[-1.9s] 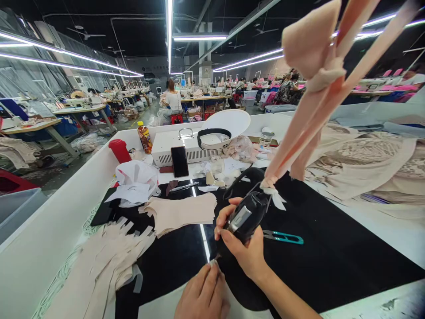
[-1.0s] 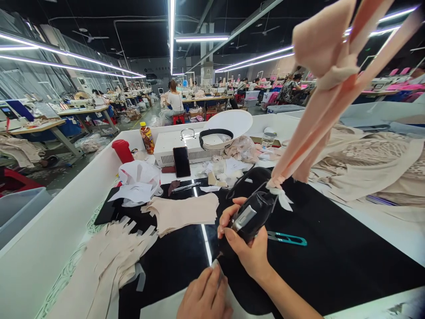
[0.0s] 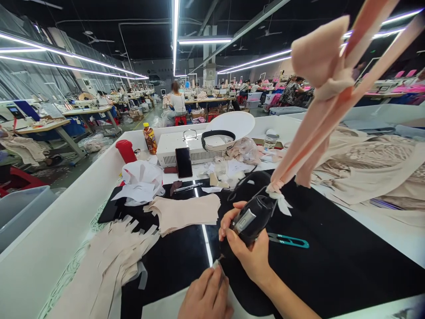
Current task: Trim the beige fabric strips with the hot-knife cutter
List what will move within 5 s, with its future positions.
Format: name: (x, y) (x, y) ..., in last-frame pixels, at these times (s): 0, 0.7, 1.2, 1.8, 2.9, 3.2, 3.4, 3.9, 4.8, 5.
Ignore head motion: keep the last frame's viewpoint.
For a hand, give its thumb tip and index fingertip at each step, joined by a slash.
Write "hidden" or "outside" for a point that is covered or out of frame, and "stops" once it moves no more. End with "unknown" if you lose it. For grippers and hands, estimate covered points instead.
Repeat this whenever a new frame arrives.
black hot-knife cutter: (252, 220) (254, 220) (255, 221) (252, 220) (287, 234) (292, 246) (288, 246) (286, 245) stops
pale beige fabric piece: (195, 308) (195, 309) (196, 310) (195, 311) (169, 295) stops
left hand: (226, 296)/(225, 278) (226, 295)/(226, 279) (226, 296)/(226, 278) (227, 298)/(225, 280) (210, 277)/(214, 267) (226, 289)/(232, 289) (224, 285)/(232, 288) (229, 282)/(235, 285) (230, 280)/(238, 285) (230, 278)/(237, 282)
right hand: (225, 225)/(236, 209) (225, 226)/(236, 210) (226, 226)/(237, 211) (223, 226)/(234, 210) (252, 245)/(269, 216) (260, 257)/(270, 227) (255, 254)/(267, 228) (254, 254)/(267, 228) (254, 253)/(265, 228) (252, 253)/(264, 228)

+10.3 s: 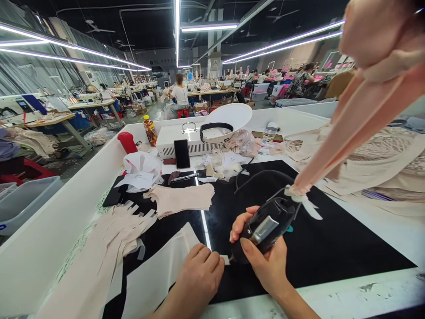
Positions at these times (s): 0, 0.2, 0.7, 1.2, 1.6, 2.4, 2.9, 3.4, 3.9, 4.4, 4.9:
black hot-knife cutter: (268, 227) (267, 227) (268, 227) (272, 228) (272, 228) (271, 229) (266, 223) (253, 217) (253, 219) (263, 221) (259, 226)
right hand: (240, 233)/(250, 214) (239, 233)/(249, 214) (240, 232)/(250, 215) (242, 236)/(253, 216) (242, 235)/(252, 216) (242, 235)/(251, 216) (241, 229)/(250, 211) (229, 222)/(238, 207) (230, 224)/(239, 210) (237, 223)/(246, 209) (233, 234)/(241, 216)

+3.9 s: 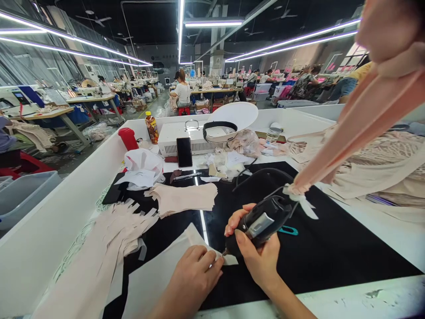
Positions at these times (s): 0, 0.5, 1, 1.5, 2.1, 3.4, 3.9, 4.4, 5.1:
black hot-knife cutter: (262, 223) (274, 226) (269, 231) (270, 231) (283, 234) (272, 209) (267, 218) (258, 216) (256, 217)
pale beige fabric piece: (165, 270) (165, 270) (165, 271) (164, 271) (164, 271) (206, 282) (202, 280) (198, 278) (197, 280)
left hand: (220, 267)/(223, 261) (219, 266)/(223, 261) (220, 265)/(224, 259) (219, 265)/(223, 260) (219, 266)/(223, 261) (208, 267)/(212, 260) (220, 280)/(225, 246) (215, 277)/(220, 240) (213, 275)/(221, 235)
right hand: (237, 227)/(247, 212) (245, 226)/(254, 212) (241, 238)/(250, 219) (243, 236)/(251, 220) (251, 239)/(260, 220) (246, 213)/(256, 200) (238, 224)/(248, 210) (233, 224)/(241, 213) (231, 224)/(241, 213)

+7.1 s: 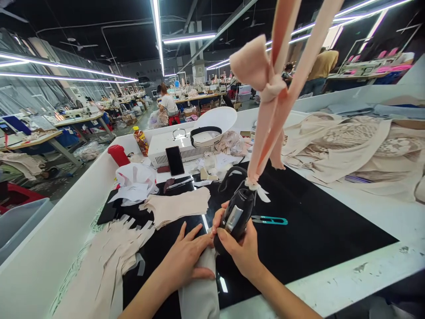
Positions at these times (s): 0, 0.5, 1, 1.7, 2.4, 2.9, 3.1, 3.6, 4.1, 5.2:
black hot-knife cutter: (238, 214) (239, 225) (239, 231) (248, 217) (252, 227) (245, 212) (222, 202) (212, 201) (217, 202) (219, 206)
pale beige fabric piece: (199, 292) (198, 296) (198, 297) (196, 274) (198, 282) (200, 278) stops
left hand: (212, 280)/(221, 241) (212, 282)/(220, 235) (209, 278)/(218, 237) (196, 286)/(204, 281) (194, 253)/(202, 246) (195, 257)/(202, 250) (196, 256)/(202, 251) (195, 256)/(203, 250) (194, 257)/(202, 253) (194, 260)/(203, 254)
right hand: (215, 226)/(224, 211) (215, 237)/(222, 220) (217, 242)/(220, 222) (227, 230)/(233, 211) (231, 236)/(235, 219) (224, 221)/(228, 206) (205, 210)/(212, 196) (194, 210)/(203, 196) (198, 210)/(206, 198) (201, 214)/(208, 201)

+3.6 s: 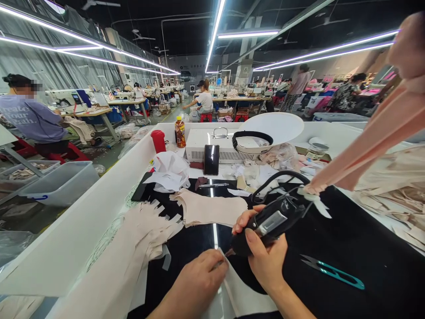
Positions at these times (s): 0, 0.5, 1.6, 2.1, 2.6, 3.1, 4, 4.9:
black hot-knife cutter: (272, 222) (282, 228) (285, 233) (290, 242) (337, 262) (375, 294) (300, 252) (360, 282)
pale beige fabric piece: (224, 294) (223, 297) (223, 298) (222, 297) (224, 298) (202, 286) (199, 287) (201, 291)
left hand: (221, 270)/(231, 267) (221, 271)/(231, 270) (220, 275)/(231, 272) (218, 276)/(230, 275) (228, 284)/(238, 283) (232, 289)/(242, 289) (236, 296)/(244, 287) (254, 304)/(256, 291)
right hand: (246, 225)/(256, 211) (252, 228)/(262, 215) (256, 234)/(265, 220) (259, 243)/(268, 228) (294, 259)/(303, 240) (318, 284)/(328, 262) (268, 252)/(277, 233) (303, 272)/(316, 254)

